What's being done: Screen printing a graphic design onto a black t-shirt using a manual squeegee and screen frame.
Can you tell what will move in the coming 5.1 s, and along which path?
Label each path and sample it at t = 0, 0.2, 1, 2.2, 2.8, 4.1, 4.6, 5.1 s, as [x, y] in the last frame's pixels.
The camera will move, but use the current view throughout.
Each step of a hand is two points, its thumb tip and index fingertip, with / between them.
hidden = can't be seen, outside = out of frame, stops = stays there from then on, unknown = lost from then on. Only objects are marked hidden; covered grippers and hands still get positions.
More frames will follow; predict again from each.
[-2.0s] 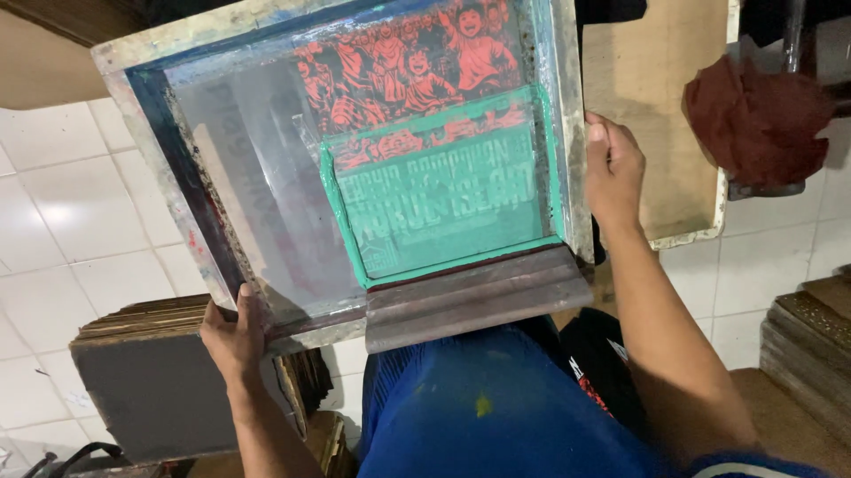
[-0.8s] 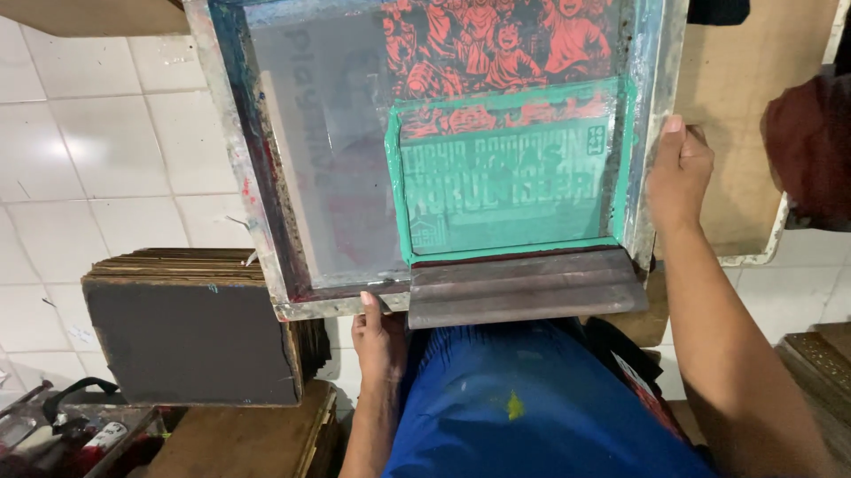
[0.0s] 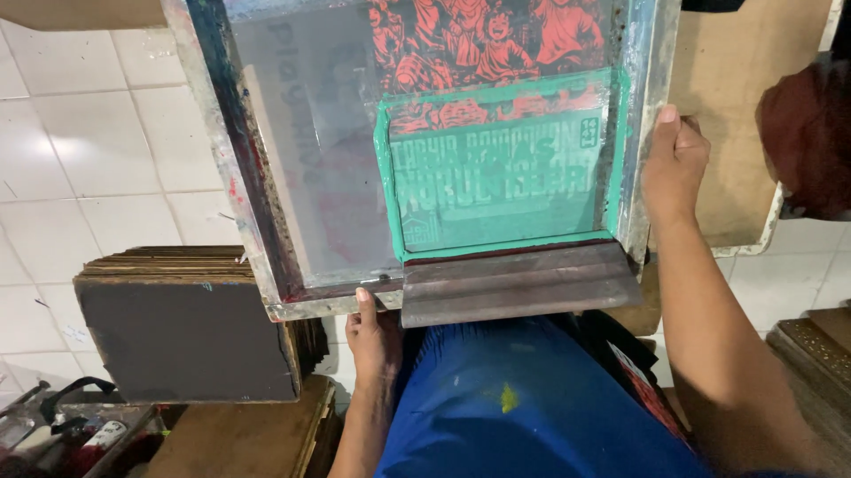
wooden screen printing frame: [432, 133] [428, 136] [432, 116] [419, 118] [435, 136] [425, 141] [416, 135] [415, 136]
brown wooden squeegee: [519, 285] [519, 285] [519, 285] [519, 285] [519, 285] [522, 254] [519, 198] [511, 144]
left hand: [359, 291]/[362, 332] [358, 282]/[371, 314] [356, 294]/[369, 325] [361, 294]/[372, 323] [375, 296]/[374, 323] [384, 287]/[371, 286] [384, 292]/[368, 289] [373, 297]/[368, 292]
right hand: [672, 110]/[670, 157] [670, 113]/[659, 153] [665, 112]/[660, 163] [665, 119]/[656, 163] [672, 114]/[664, 155] [513, 265]/[506, 248] [510, 208]/[500, 192] [506, 142]/[490, 133]

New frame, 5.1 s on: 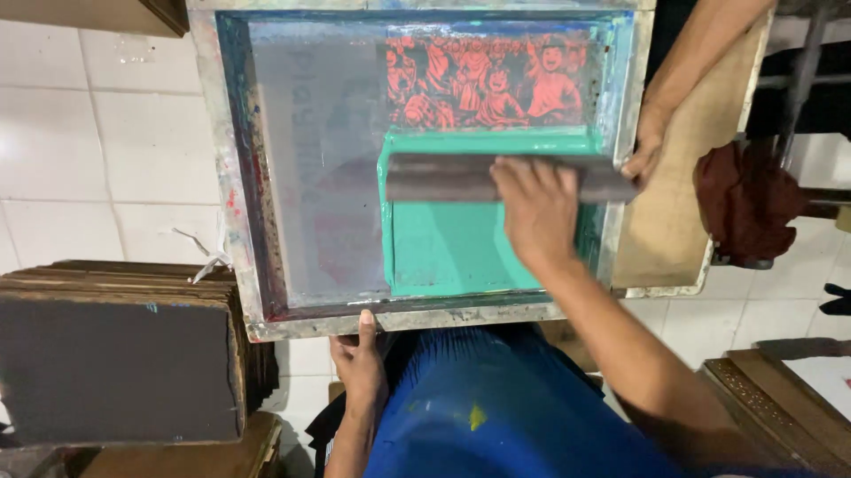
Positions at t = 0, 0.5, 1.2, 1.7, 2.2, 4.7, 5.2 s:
wooden screen printing frame: [425, 162] [418, 164] [428, 164] [430, 169] [426, 170] outside [245, 312]
brown wooden squeegee: [509, 178] [505, 177] [514, 146] [507, 264] [496, 309] outside [396, 382]
left hand: [363, 316]/[355, 312] [359, 313]/[347, 321] [366, 313]/[355, 310] [368, 312]/[355, 309] [335, 316]/[277, 345] unknown
right hand: [507, 175]/[492, 166] [510, 189]/[494, 169] [513, 163]/[493, 143] [502, 268]/[491, 259] [497, 330]/[487, 312] [518, 438]/[508, 411] [511, 316]/[498, 321]

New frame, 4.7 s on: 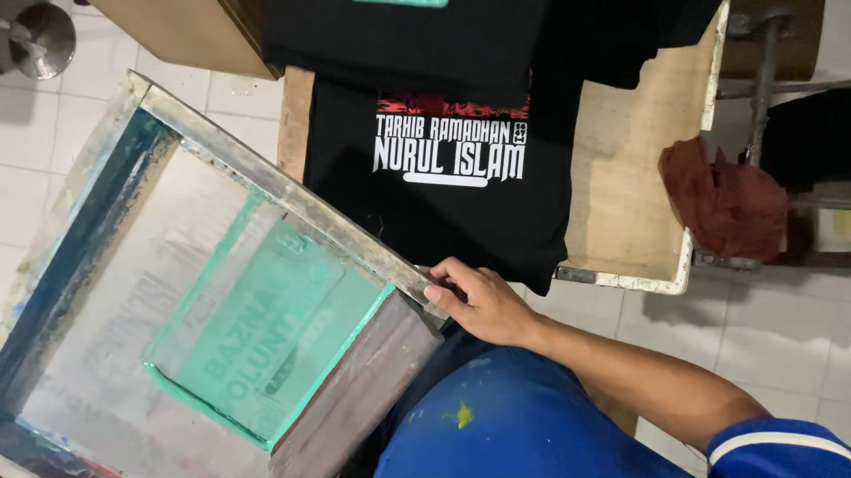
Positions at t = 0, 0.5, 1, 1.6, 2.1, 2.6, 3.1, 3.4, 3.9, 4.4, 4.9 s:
wooden screen printing frame: [199, 312] [235, 178] [411, 116] [405, 119] [404, 119] [415, 119] stops
brown wooden squeegee: [356, 396] [346, 286] [452, 233] stops
right hand: [429, 291]/[431, 281] [459, 219]/[452, 234] [571, 269]/[577, 258] [563, 260]/[572, 239] [560, 262]/[571, 242] [562, 263]/[574, 243] [562, 264]/[573, 247] [561, 243]/[569, 233] [577, 175]/[565, 175] [578, 177]/[566, 183] [579, 177]/[567, 184]

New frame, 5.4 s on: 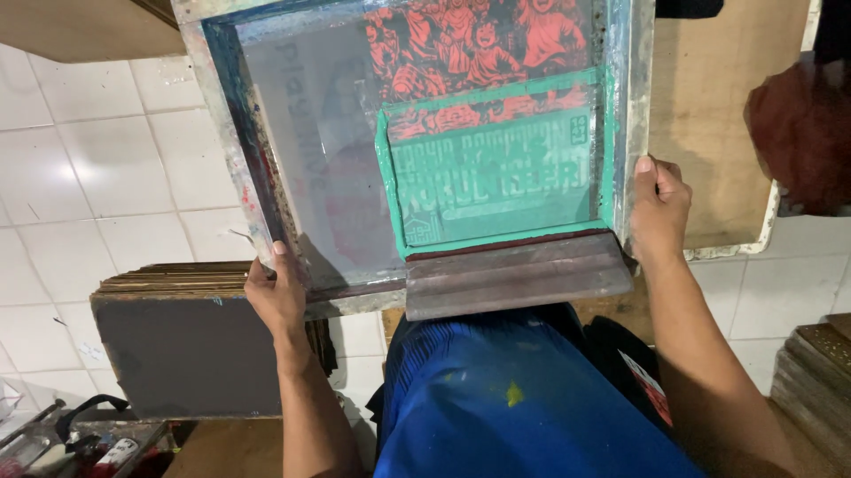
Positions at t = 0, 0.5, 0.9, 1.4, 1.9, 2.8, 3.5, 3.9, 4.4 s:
wooden screen printing frame: [428, 139] [419, 142] [411, 142] [409, 140] [415, 138] [421, 140] [420, 138] [436, 143] [418, 142]
left hand: [281, 247]/[283, 254] [264, 279]/[249, 271] [346, 293]/[373, 278] [355, 297]/[364, 294] [355, 298]/[355, 282] [358, 296]/[364, 319] [357, 296]/[361, 315] [359, 298]/[359, 321] [357, 299]/[363, 300]
right hand: [644, 164]/[630, 173] [646, 160]/[633, 157] [644, 146]/[629, 180] [644, 147]/[632, 185] [643, 150]/[633, 178] [647, 147]/[639, 182] [646, 145]/[648, 185] [647, 147]/[638, 180] [644, 148]/[636, 177]

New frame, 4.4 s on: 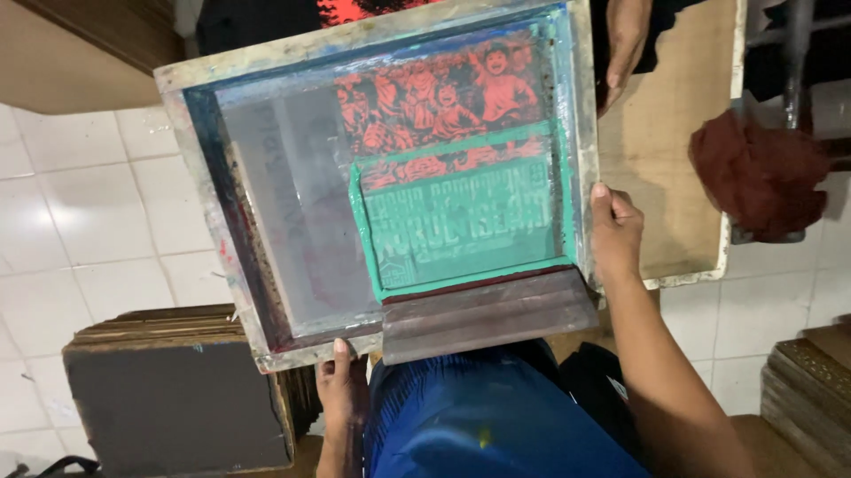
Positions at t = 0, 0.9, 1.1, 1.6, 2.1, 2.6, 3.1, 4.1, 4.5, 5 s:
wooden screen printing frame: [392, 190] [385, 190] [384, 192] [384, 187] [408, 182] [408, 186] [406, 185] [391, 189] [394, 188] [401, 183]
brown wooden squeegee: [488, 316] [488, 316] [488, 316] [486, 296] [492, 278] [493, 304] [481, 226] [466, 175] [482, 303] [472, 178]
left hand: [338, 343]/[344, 344] [348, 336]/[336, 375] [352, 335]/[348, 361] [351, 336]/[348, 355] [368, 332]/[355, 335] [365, 330]/[346, 334] [363, 338]/[349, 339] [351, 338]/[350, 359] [352, 338]/[349, 340] [361, 337]/[349, 342]
right hand: [602, 189]/[597, 215] [598, 187]/[596, 179] [583, 212]/[606, 186] [506, 314]/[467, 285] [491, 290]/[485, 278] [492, 313]/[483, 301] [479, 231]/[469, 227] [472, 187]/[453, 173] [497, 301]/[467, 288] [473, 191]/[460, 178]

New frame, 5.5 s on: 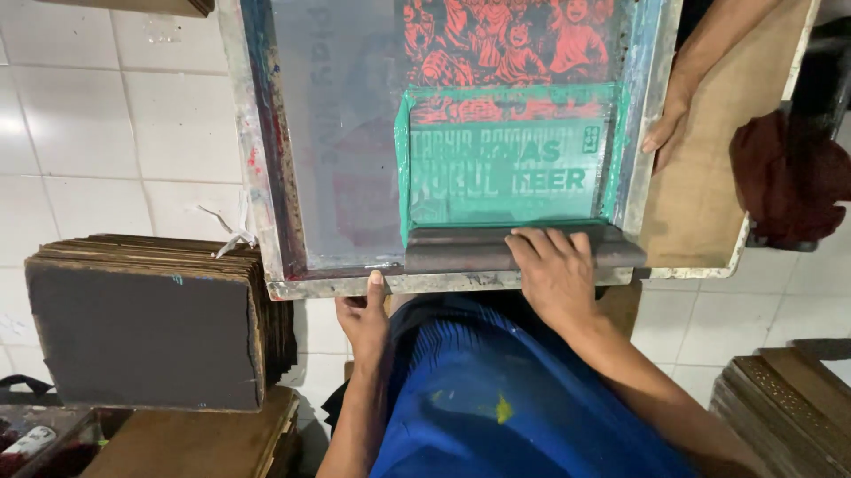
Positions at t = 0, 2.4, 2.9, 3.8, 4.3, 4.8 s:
wooden screen printing frame: [449, 126] outside [373, 454] [459, 126] [460, 135] [462, 133]
brown wooden squeegee: [524, 248] outside [510, 458] [528, 274] stops
right hand: [522, 253]/[510, 241] [531, 355]/[530, 353] [561, 343]/[562, 343] [619, 281]/[633, 245] [644, 262]/[649, 238] [643, 259]/[648, 235]

